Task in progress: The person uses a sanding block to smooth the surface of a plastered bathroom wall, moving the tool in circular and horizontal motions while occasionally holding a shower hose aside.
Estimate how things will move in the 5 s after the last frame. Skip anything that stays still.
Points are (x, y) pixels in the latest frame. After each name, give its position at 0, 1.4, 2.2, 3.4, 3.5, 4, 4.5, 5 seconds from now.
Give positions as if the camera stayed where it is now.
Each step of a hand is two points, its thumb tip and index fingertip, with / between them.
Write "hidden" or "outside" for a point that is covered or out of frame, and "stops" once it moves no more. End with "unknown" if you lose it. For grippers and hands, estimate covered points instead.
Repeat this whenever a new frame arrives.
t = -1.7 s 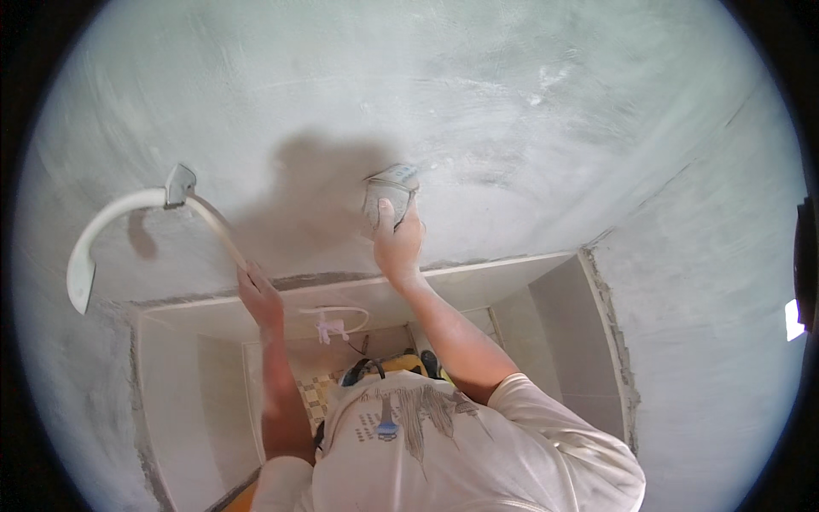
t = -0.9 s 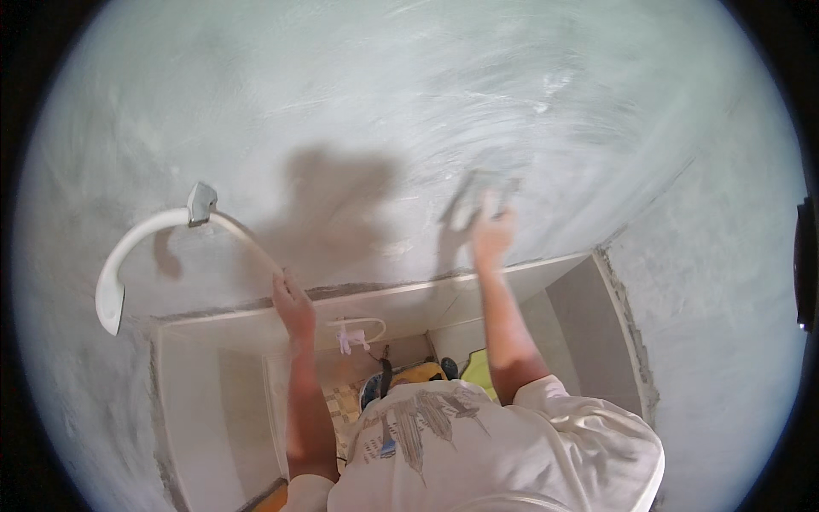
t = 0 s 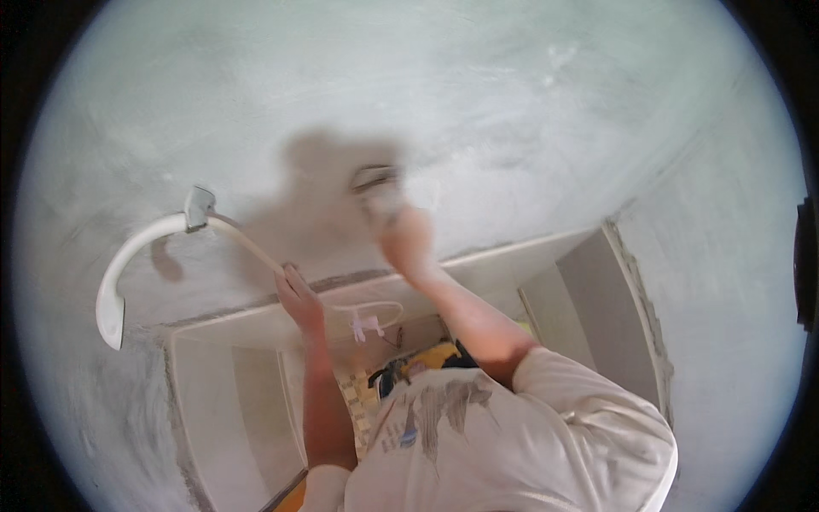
grey sandpaper sanding block: (379, 193) (469, 280) (546, 276) (493, 191) (491, 198) (498, 216) (511, 223) (529, 225)
white shower hose: (289, 278) (312, 283) stops
left hand: (289, 268)/(297, 268) (456, 253)/(469, 229) (543, 288)/(548, 252) (500, 170)/(508, 168) (505, 174)/(511, 173) (509, 176)/(510, 171) (506, 179)/(512, 175) (503, 183)/(509, 179)
right hand: (384, 195)/(406, 197) (477, 260)/(456, 280) (560, 288)/(578, 259) (485, 204)/(505, 192) (475, 205)/(500, 191) (485, 219)/(505, 213) (510, 218)/(525, 218) (529, 224)/(528, 229)

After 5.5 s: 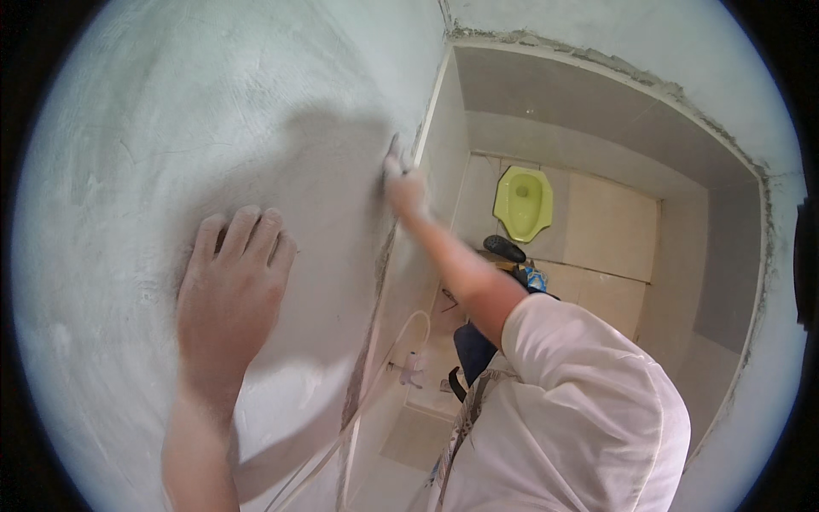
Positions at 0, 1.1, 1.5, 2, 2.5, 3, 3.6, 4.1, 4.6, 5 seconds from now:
grey sandpaper sanding block: (392, 157) (385, 199) (371, 205) (372, 219) (376, 212) (372, 218) (384, 215) (377, 211) (369, 208) (370, 218)
left hand: (274, 265)/(276, 243) (281, 268)/(284, 251) (285, 274)/(283, 262) (290, 275)/(289, 262) (293, 277)/(294, 263) (297, 278)/(299, 264) (293, 286)/(297, 278) (298, 277)/(299, 270) (299, 279)/(298, 271) (297, 287)/(298, 279)
right hand: (389, 161)/(393, 169) (376, 205)/(385, 177) (360, 222)/(371, 191) (362, 239)/(370, 205) (368, 226)/(379, 191) (358, 243)/(369, 198) (372, 227)/(382, 194) (365, 227)/(378, 189) (359, 222)/(376, 184) (359, 236)/(372, 189)

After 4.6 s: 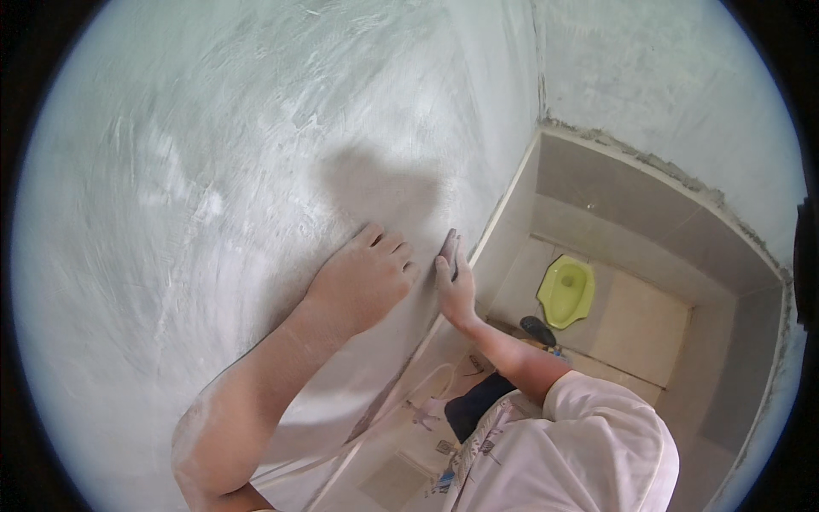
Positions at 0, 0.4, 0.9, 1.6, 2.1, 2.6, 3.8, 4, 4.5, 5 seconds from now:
grey sandpaper sanding block: (449, 252) (448, 261) (450, 273) (442, 267) (443, 262) (437, 265) (443, 269) (445, 260) (436, 294) (414, 278)
left hand: (394, 283)/(394, 276) (391, 288)/(393, 283) (397, 288)/(397, 282) (395, 293)/(397, 286) (405, 288)/(406, 284) (403, 293)/(403, 288) (401, 288)/(406, 283) (395, 284)/(400, 278) (402, 282)/(399, 279) (381, 349)/(380, 340)
right hand: (438, 261)/(460, 235) (434, 273)/(456, 237) (438, 285)/(459, 250) (437, 282)/(447, 250) (437, 265)/(434, 263) (437, 271)/(425, 278) (429, 284)/(447, 251) (435, 268)/(455, 243) (421, 298)/(435, 262) (406, 298)/(407, 251)

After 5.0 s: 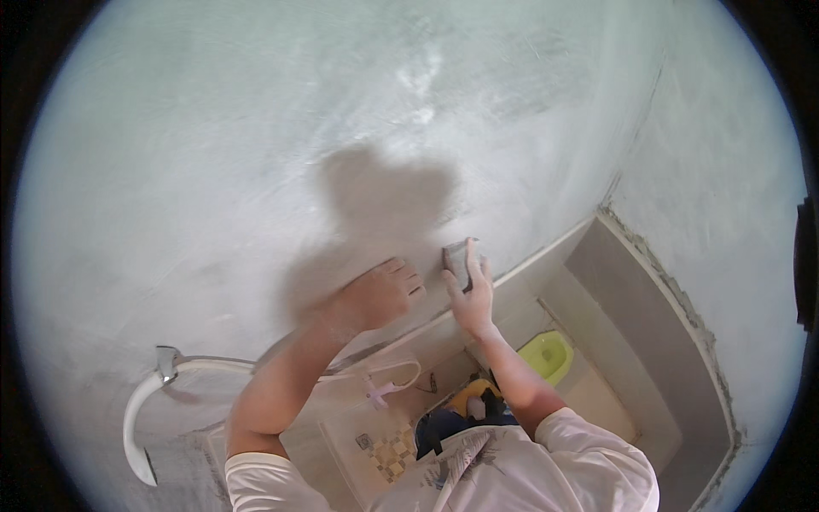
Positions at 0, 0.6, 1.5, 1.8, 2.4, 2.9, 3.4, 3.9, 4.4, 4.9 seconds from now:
grey sandpaper sanding block: (459, 264) (404, 243) (470, 287) (458, 311) (461, 313) (421, 323) (434, 309) (461, 282) (477, 249) (472, 160)
white shower hose: (314, 376) (314, 376) (326, 382) (318, 388) (309, 391) (316, 387) (297, 375) stops
left hand: (408, 302)/(411, 295) (370, 310)/(369, 304) (413, 361)/(416, 356) (409, 380)/(410, 377) (388, 397)/(389, 396) (398, 399)/(393, 382) (391, 364)/(389, 342) (355, 368)/(347, 349) (306, 368)/(304, 352) (256, 343)/(255, 328)
right hand: (444, 276)/(466, 241) (398, 260)/(410, 214) (455, 289)/(486, 271) (448, 317)/(472, 301) (441, 322)/(461, 302) (424, 330)/(436, 304) (427, 308)/(447, 295) (454, 275)/(466, 270) (453, 252)/(465, 251) (446, 161)/(486, 140)

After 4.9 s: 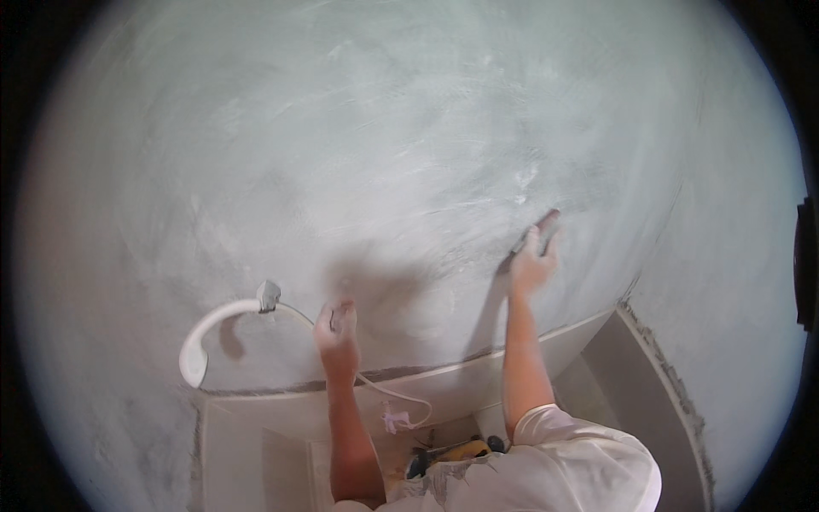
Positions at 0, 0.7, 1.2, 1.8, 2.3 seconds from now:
grey sandpaper sanding block: (537, 234) (420, 213) (413, 218) (333, 135) (365, 127)
left hand: (357, 309)/(358, 300) (388, 274)/(380, 258) (397, 226)/(378, 198) (348, 156)/(324, 111) (361, 136)/(360, 98)
right hand: (523, 230)/(548, 224) (419, 223)/(437, 178) (452, 247)/(454, 192) (379, 85)/(380, 23) (380, 96)/(384, 38)

